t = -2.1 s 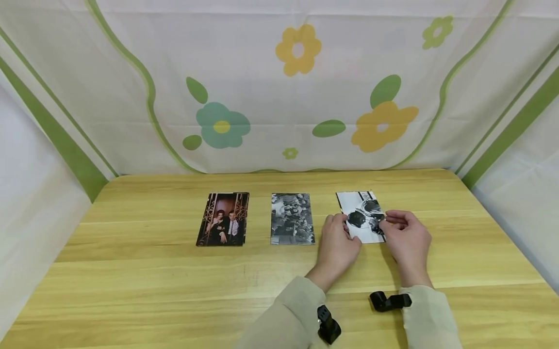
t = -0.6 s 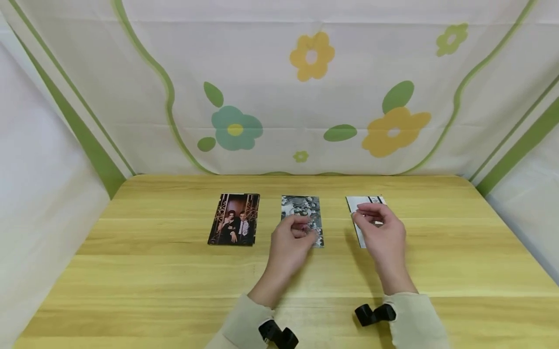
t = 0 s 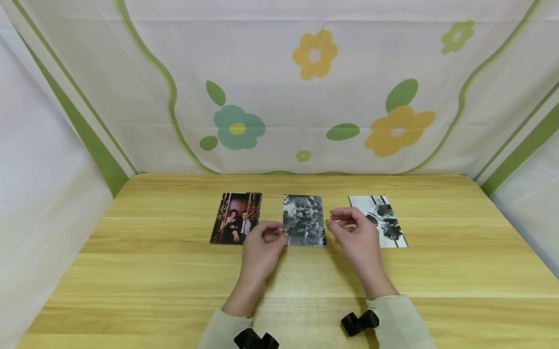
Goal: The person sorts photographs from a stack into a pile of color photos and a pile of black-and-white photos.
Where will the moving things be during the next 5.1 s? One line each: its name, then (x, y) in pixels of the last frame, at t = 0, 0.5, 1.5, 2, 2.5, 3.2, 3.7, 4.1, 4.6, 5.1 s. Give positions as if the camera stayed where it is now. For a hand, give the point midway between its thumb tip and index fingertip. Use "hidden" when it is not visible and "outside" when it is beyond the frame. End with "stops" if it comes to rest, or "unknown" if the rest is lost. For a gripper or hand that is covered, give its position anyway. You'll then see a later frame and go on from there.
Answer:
right hand: (331, 219) (328, 220) (324, 225) (321, 227) (319, 228) (319, 228) (319, 229) (319, 230) (320, 226) (320, 225)

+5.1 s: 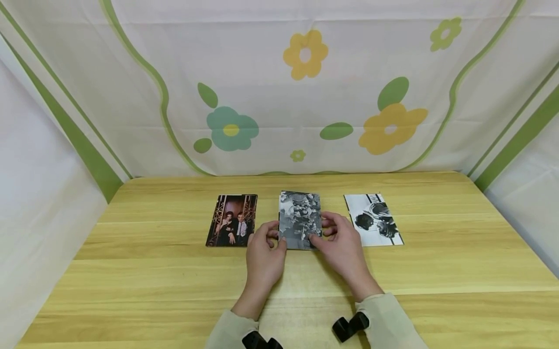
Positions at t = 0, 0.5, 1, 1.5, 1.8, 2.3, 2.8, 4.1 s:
black-and-white crowd photo: (300, 220) (300, 215) (296, 205) stops
left hand: (282, 233) (282, 230) (275, 217) stops

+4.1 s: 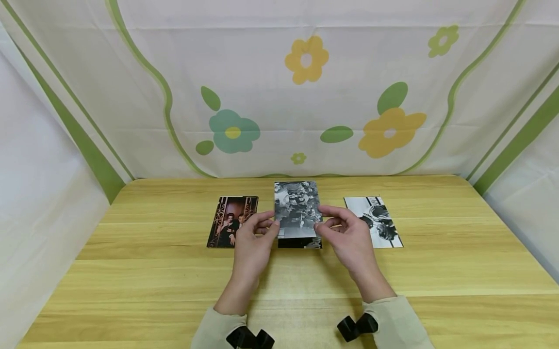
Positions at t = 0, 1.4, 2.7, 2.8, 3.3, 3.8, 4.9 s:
black-and-white crowd photo: (298, 209) (298, 209) (309, 210) (317, 210) (371, 208) (374, 218) (373, 220)
left hand: (277, 221) (277, 223) (290, 223) (299, 221) (352, 219) (361, 227) (360, 229)
right hand: (317, 220) (317, 220) (329, 217) (338, 215) (391, 209) (395, 221) (394, 223)

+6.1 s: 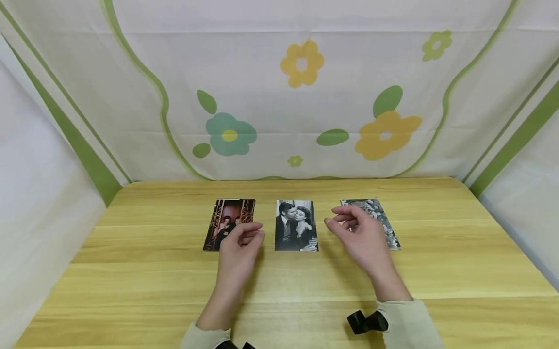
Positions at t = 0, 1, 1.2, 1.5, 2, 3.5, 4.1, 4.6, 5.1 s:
left hand: (262, 231) (254, 229) (254, 229) (257, 228) (272, 230) (282, 239) stops
right hand: (330, 218) (328, 220) (327, 220) (325, 222) (321, 225) (312, 233) (310, 236) stops

